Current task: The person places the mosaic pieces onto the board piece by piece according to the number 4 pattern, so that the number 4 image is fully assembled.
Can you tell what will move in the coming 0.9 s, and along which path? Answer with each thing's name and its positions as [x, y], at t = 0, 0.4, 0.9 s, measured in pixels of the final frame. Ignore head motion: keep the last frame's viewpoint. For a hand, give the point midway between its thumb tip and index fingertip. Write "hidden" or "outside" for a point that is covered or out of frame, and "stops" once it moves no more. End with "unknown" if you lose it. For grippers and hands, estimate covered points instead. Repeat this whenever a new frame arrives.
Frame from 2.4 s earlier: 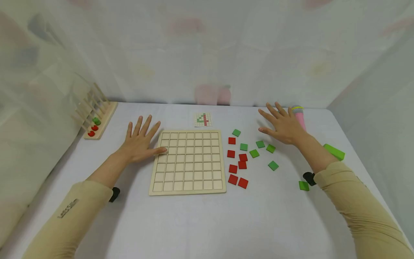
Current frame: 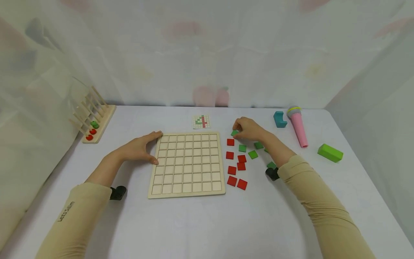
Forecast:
green square mosaic tile: [235, 134] [234, 133] [224, 131]
right hand: [229, 134] [230, 133] [220, 129]

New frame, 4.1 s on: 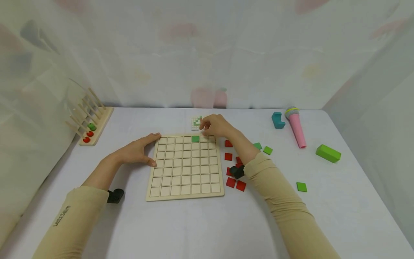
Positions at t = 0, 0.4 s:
right hand: [197, 131] [210, 128]

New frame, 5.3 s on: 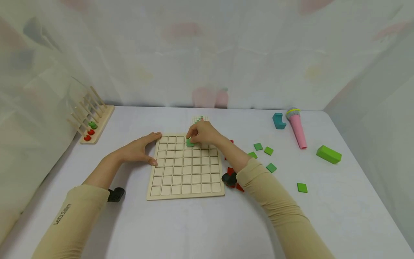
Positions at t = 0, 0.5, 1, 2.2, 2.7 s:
right hand: [184, 140] [181, 143] [182, 144] [188, 138] [209, 131]

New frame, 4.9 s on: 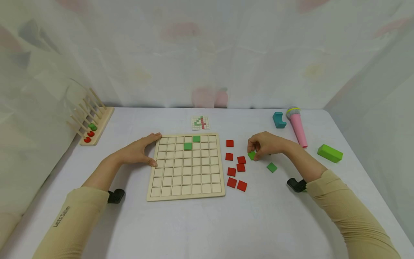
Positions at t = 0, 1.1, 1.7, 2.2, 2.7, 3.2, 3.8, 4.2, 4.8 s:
lime green square mosaic tile: [252, 155] [238, 150] [217, 147] [202, 145] [187, 146] [181, 149] [179, 153] stops
right hand: [248, 157] [234, 150] [213, 147] [196, 144] [181, 145] [175, 148] [174, 151] stops

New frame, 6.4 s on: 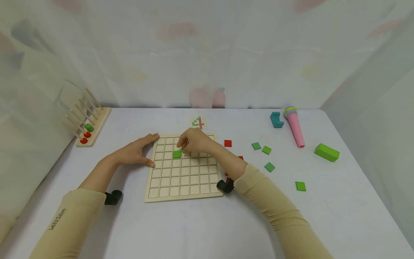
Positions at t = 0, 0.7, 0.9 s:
right hand: [176, 151] [174, 151] [186, 143]

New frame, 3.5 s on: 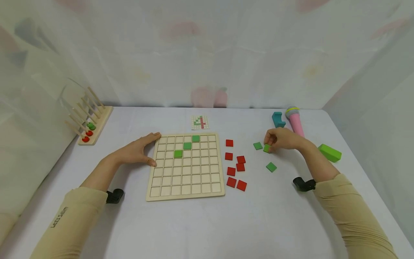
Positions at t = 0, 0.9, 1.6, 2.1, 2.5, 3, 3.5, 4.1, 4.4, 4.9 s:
lime green square mosaic tile: [267, 148] [236, 140] [200, 145] [183, 150] [174, 154] [169, 158] [168, 161] stops
right hand: [264, 148] [232, 138] [194, 143] [176, 149] [167, 152] [161, 156] [161, 159] stops

